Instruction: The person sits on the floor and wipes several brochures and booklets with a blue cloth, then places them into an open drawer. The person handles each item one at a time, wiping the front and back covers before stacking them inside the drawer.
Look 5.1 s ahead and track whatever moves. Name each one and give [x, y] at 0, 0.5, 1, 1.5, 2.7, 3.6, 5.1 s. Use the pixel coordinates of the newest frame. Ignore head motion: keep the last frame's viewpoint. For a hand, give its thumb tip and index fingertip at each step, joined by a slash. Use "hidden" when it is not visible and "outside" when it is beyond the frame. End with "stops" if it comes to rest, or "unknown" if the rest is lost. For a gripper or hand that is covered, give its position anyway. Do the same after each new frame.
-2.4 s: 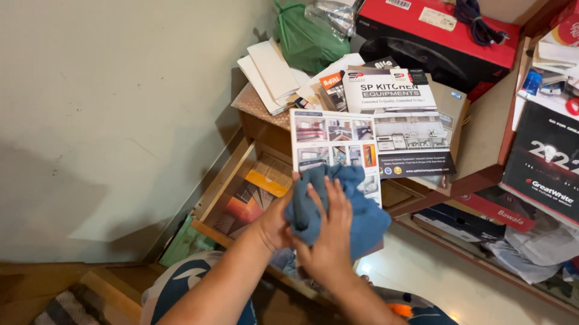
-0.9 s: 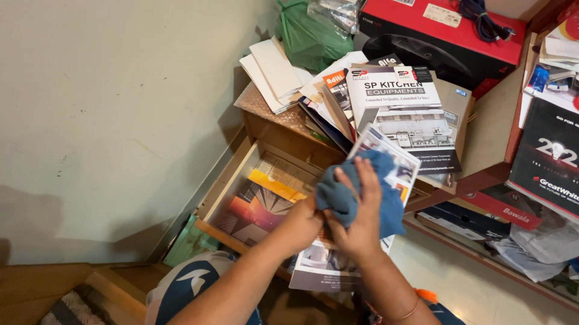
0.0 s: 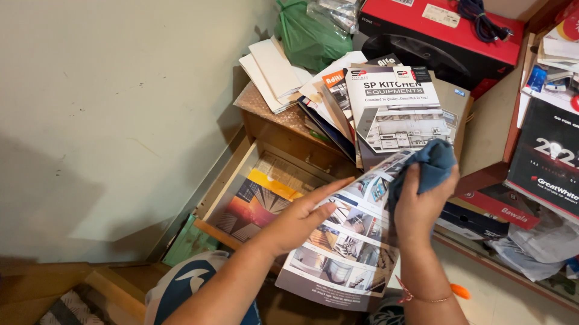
blue cloth: [425, 170] [416, 178] [389, 194] [396, 184] [376, 188] [351, 197] [381, 182]
tan Alfa brochure with photo-grid back: [355, 233] [340, 173] [315, 157] [332, 143] [258, 126] [315, 233] [318, 226]
left hand: [337, 208]/[350, 181] [290, 168]/[290, 141] [252, 145]/[259, 129] [255, 144]/[259, 154] [259, 148]/[263, 137] [319, 230]/[335, 200] [308, 224]/[322, 193]
right hand: [415, 165]/[452, 151] [416, 167]/[411, 156] [373, 189]/[373, 170] [378, 186]/[385, 166] [379, 187]/[378, 173] [340, 197]/[370, 164] [376, 175]/[375, 164]

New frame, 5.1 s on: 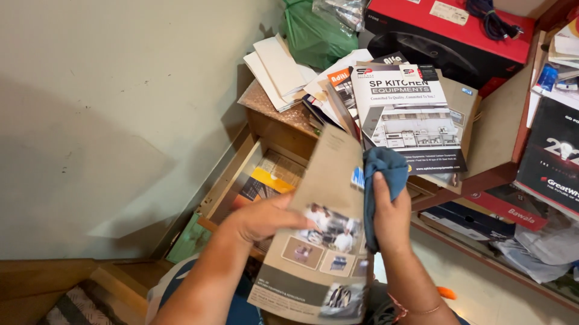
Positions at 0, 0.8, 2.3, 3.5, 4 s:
blue cloth: [384, 182] [392, 192] [337, 190] [354, 195] [344, 199]
tan Alfa brochure with photo-grid back: [318, 226] [312, 186] [307, 179] [295, 187] [317, 253]
left hand: [309, 224]/[323, 192] [262, 149]/[262, 126] [337, 198]/[326, 194] [283, 185]/[288, 173] [304, 231]/[320, 218]
right hand: [378, 175]/[378, 164] [379, 189]/[375, 175] [333, 204]/[340, 173] [361, 188]/[364, 170] [329, 196]/[337, 162]

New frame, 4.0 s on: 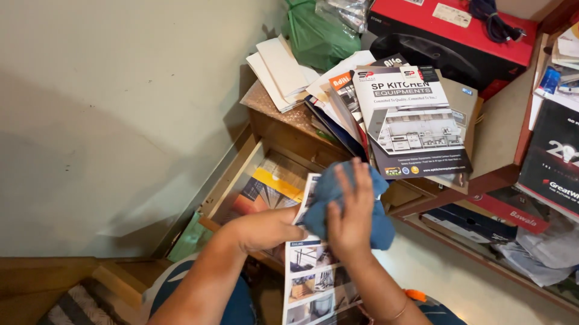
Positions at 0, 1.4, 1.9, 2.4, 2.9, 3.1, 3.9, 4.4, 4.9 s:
blue cloth: [346, 203] [380, 183] [346, 200] [337, 202] [384, 188] [375, 193] [370, 221] [409, 199] [391, 215]
tan Alfa brochure with photo-grid back: [318, 257] [321, 230] [341, 207] [306, 153] [292, 155] [295, 137] [358, 140] [411, 121] [374, 149]
left hand: [305, 235]/[321, 221] [295, 189]/[314, 192] [294, 176]/[322, 188] [244, 145]/[280, 140] [228, 139]/[269, 131] [218, 138]/[255, 124] [337, 218]/[343, 206] [336, 200]/[332, 179] [325, 180]/[338, 181]
right hand: [330, 199]/[338, 165] [363, 185]/[384, 156] [304, 220]/[312, 184] [304, 233]/[287, 206] [417, 173]/[400, 156] [406, 178]/[380, 161] [379, 180]/[383, 161] [398, 179]/[417, 166] [363, 209]/[349, 173]

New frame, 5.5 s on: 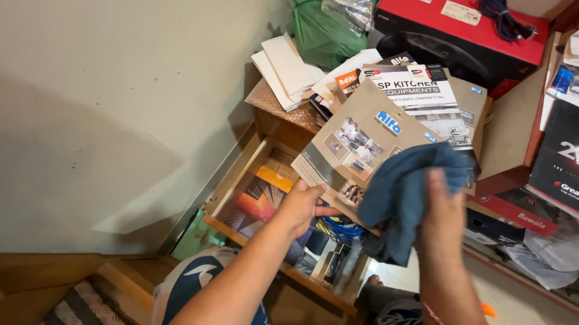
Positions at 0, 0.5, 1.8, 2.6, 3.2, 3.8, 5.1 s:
blue cloth: [409, 197] [452, 184] [346, 177] [403, 143] [507, 169] [357, 189] [347, 184]
tan Alfa brochure with photo-grid back: [366, 152] [374, 175] [411, 177] [389, 188] [362, 169] [374, 159] [365, 125]
left hand: [323, 185]/[328, 177] [333, 196]/[339, 188] [335, 209]/[345, 197] [333, 204]/[342, 201] [304, 186]/[312, 183] [324, 190]/[331, 184] [319, 176]/[329, 169]
right hand: [433, 172]/[434, 159] [540, 190]/[504, 146] [330, 218]/[326, 190] [362, 190]/[361, 165] [498, 174]/[538, 156] [323, 209]/[324, 184] [330, 210]/[332, 178]

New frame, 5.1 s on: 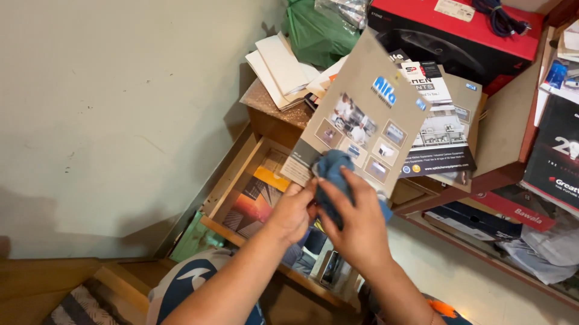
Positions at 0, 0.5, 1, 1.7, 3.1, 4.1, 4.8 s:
blue cloth: [342, 185] [362, 194] [371, 194] [361, 195] [343, 225] [297, 244] [296, 254]
tan Alfa brochure with photo-grid back: [360, 125] [375, 148] [385, 146] [363, 146] [315, 126] [260, 211] [262, 210]
left hand: [314, 178]/[325, 170] [320, 179]/[337, 186] [336, 196]/[338, 189] [320, 179]/[330, 183] [259, 164]/[251, 155] [307, 203]/[304, 193] [308, 210]/[310, 205]
right hand: [325, 212]/[327, 180] [338, 212]/[339, 171] [351, 203]/[354, 168] [341, 218]/[333, 179] [343, 194]/[345, 187] [294, 237]/[301, 240] [294, 253]/[300, 255]

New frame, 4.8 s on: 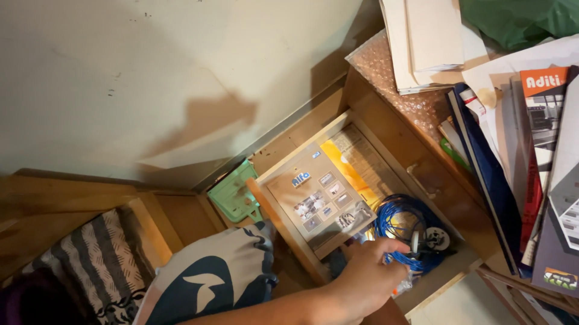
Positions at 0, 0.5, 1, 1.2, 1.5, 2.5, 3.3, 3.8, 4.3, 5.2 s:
blue cloth: [338, 262] [336, 261] hidden hidden hidden [363, 253] [399, 272] [438, 292] [476, 281] outside
SP Kitchen Equipments brochure: [566, 194] [566, 194] [566, 194] [566, 194] [566, 194] [566, 194] [566, 194] [566, 194] [566, 194] [524, 172]
left hand: [404, 269]/[405, 255] [399, 271]/[399, 253] [384, 244]/[377, 224] [383, 249]/[377, 222] [385, 247]/[377, 221] [387, 256]/[380, 230] [402, 247]/[395, 225] [421, 234]/[417, 210] [441, 238]/[449, 231] [470, 242]/[474, 212]
right hand: [337, 261]/[341, 263] [331, 260]/[333, 260] [351, 224]/[352, 222] [352, 224]/[354, 221] [356, 223]/[357, 219] [366, 224]/[377, 211] [362, 243]/[363, 232] [487, 262]/[469, 249] [548, 259]/[522, 246] outside

